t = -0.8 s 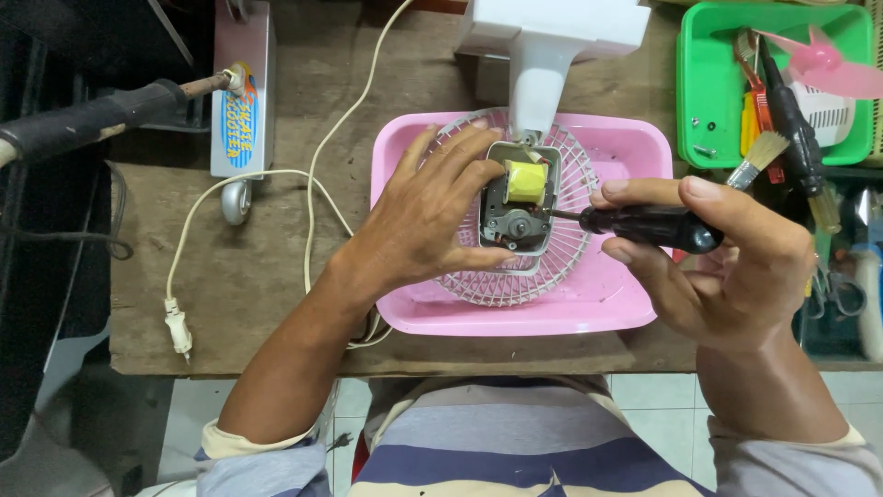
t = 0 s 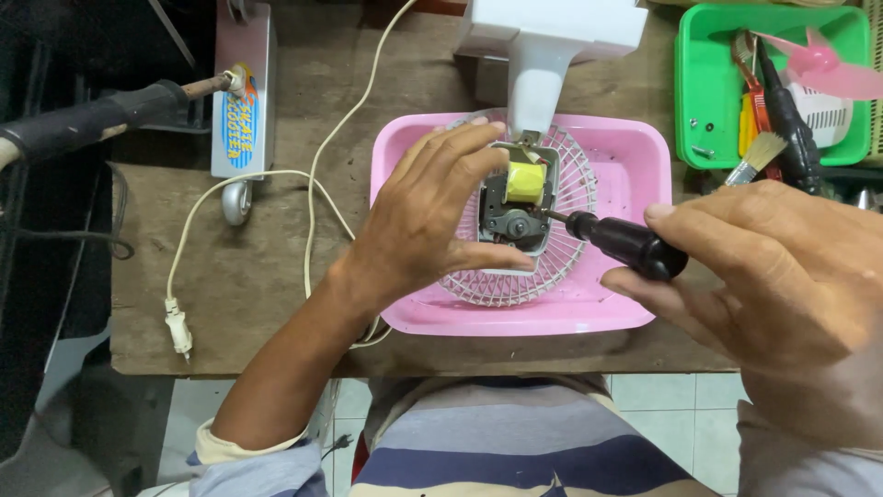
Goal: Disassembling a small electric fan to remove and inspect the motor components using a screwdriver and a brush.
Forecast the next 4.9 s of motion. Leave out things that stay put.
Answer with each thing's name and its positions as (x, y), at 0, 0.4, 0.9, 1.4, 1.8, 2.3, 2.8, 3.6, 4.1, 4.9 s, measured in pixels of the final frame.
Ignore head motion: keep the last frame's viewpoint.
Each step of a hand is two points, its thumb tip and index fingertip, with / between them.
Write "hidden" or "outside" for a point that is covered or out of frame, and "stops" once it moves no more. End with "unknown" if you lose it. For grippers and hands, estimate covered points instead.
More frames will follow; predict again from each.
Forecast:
black-handled screwdriver: (615, 239) (628, 229) (631, 225) (625, 223) (620, 223) (618, 226) (616, 220) (613, 226) (614, 227) (620, 227)
left hand: (535, 267)/(505, 161) (635, 258)/(623, 214) (629, 251)/(628, 212) (623, 234)/(637, 221) (620, 231)/(636, 218) (607, 260)/(633, 218) (620, 252)/(647, 217) (621, 253)/(622, 224) (631, 253)/(634, 233) (625, 259)/(665, 214)
right hand: (597, 282)/(662, 207) (612, 310)/(693, 194) (633, 289)/(698, 192) (645, 302)/(645, 195) (657, 298)/(646, 203) (609, 278)/(648, 254) (633, 300)/(635, 188) (654, 300)/(639, 191) (644, 274)/(650, 197) (653, 309)/(656, 177)

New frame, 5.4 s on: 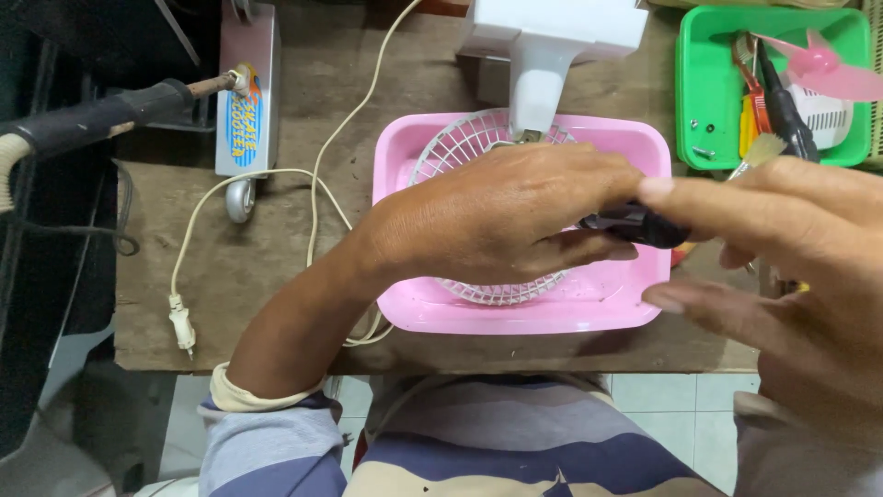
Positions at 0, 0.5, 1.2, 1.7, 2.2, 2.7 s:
left hand: (616, 247)/(609, 221) (529, 260)/(535, 163) (520, 244)/(544, 173) (516, 218)/(539, 180) (537, 247)/(552, 165) (552, 238)/(553, 167)
right hand: (649, 309)/(655, 184) (658, 246)/(662, 181) (654, 243)/(657, 182) (634, 220)/(621, 185) (640, 203)/(609, 190) (657, 198)/(623, 189)

